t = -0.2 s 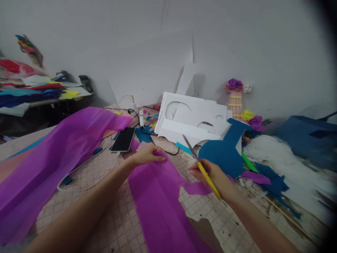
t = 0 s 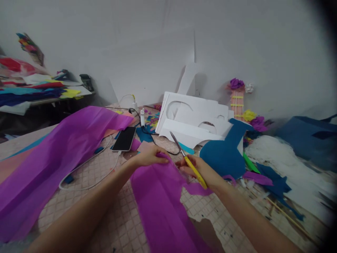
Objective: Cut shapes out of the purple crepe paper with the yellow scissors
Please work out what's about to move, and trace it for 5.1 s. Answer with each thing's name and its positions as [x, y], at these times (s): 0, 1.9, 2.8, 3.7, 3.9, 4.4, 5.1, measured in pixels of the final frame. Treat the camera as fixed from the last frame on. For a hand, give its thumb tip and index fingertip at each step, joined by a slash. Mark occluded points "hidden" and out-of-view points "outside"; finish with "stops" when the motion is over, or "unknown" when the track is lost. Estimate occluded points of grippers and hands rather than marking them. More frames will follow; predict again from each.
yellow and red scissors: [189, 162] hidden [200, 195] [195, 190] stops
purple crepe paper strip: [162, 202] [164, 203] [171, 200] stops
left hand: [169, 162]/[170, 162] [165, 152]/[163, 153] [165, 150]/[160, 148] [164, 148]/[159, 145] stops

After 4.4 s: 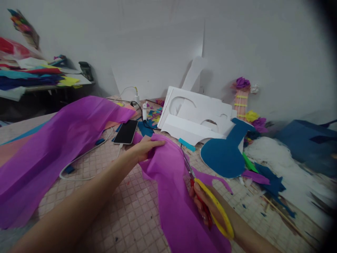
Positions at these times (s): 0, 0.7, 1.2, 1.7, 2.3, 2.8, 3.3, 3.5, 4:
purple crepe paper strip: [175, 195] [173, 194] [171, 192] [169, 190] stops
left hand: [168, 143]/[163, 141] [168, 142]/[164, 142] [167, 142]/[165, 143] [170, 144]/[168, 146] stops
right hand: [193, 181]/[192, 197] [193, 186]/[193, 199] [194, 187]/[194, 199] [197, 188]/[192, 203] [195, 189]/[192, 199] [195, 187]/[193, 199] stops

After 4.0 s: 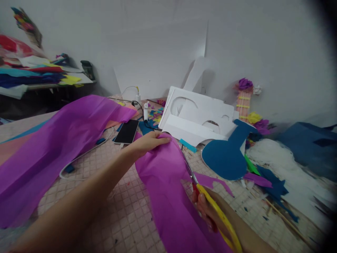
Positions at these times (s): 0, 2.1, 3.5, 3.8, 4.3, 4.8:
yellow and red scissors: [200, 190] [234, 192] [260, 167] [257, 166] [237, 167] [238, 169]
purple crepe paper strip: [167, 193] [173, 187] [194, 191] [186, 186] [184, 184] [182, 187]
narrow purple paper offcut: [212, 181] [212, 181] hidden hidden hidden [220, 197]
left hand: [173, 140]/[170, 146] [185, 137]/[179, 143] unknown
right hand: [197, 189]/[196, 203] [234, 197]/[219, 195] [233, 166]/[237, 167] [233, 166]/[237, 169] [219, 170]/[227, 177] [221, 174]/[226, 178]

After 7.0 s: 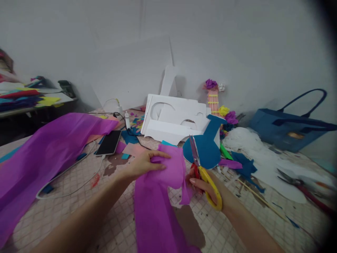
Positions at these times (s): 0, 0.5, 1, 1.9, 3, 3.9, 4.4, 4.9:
yellow and red scissors: [200, 171] [201, 172] [229, 163] hidden [200, 178] [188, 192] [187, 189] [189, 187]
purple crepe paper strip: [154, 195] [154, 195] [154, 192] [152, 192] [156, 197] [148, 187] [153, 190] [155, 191]
narrow purple paper offcut: [186, 193] [184, 187] [188, 181] hidden [195, 175] stops
left hand: [166, 168]/[170, 158] [162, 164]/[166, 159] [165, 161]/[167, 154] [160, 161]/[163, 151] [165, 169]/[170, 162] [151, 151]/[151, 140] [159, 158]/[160, 146] [162, 160]/[162, 148]
right hand: [189, 178]/[191, 178] [193, 182]/[194, 181] [215, 165]/[217, 164] unknown

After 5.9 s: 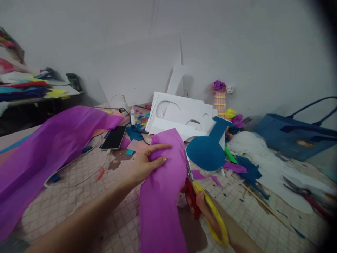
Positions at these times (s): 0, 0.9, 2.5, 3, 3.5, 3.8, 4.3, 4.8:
purple crepe paper strip: [161, 189] [159, 190] [157, 191] [154, 192] [155, 195] stops
left hand: [168, 158]/[169, 146] [168, 159]/[169, 147] [167, 159]/[170, 147] [166, 159]/[169, 147] [167, 164]/[172, 152] [168, 165]/[173, 153] stops
right hand: [213, 198]/[193, 203] [192, 189]/[194, 202] [189, 188]/[189, 198] [196, 190]/[188, 199] [191, 188]/[191, 202] stops

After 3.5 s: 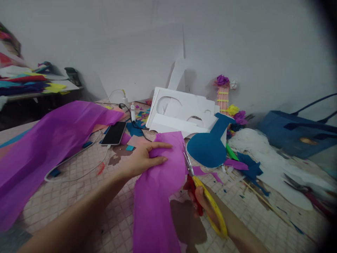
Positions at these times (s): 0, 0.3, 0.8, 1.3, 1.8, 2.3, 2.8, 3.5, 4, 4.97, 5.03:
purple crepe paper strip: [155, 190] [155, 191] [156, 191] [156, 191] [155, 189] [152, 188] [151, 189] [150, 191] [150, 192] [146, 192] [146, 192]
left hand: [168, 159]/[173, 148] [168, 161]/[173, 149] [169, 161]/[173, 149] [170, 161]/[174, 149] [168, 160]/[172, 149] [165, 161]/[171, 149] [164, 162]/[170, 150] [166, 166]/[172, 156] [166, 167]/[173, 155] [163, 167]/[171, 157] [162, 167]/[171, 156]

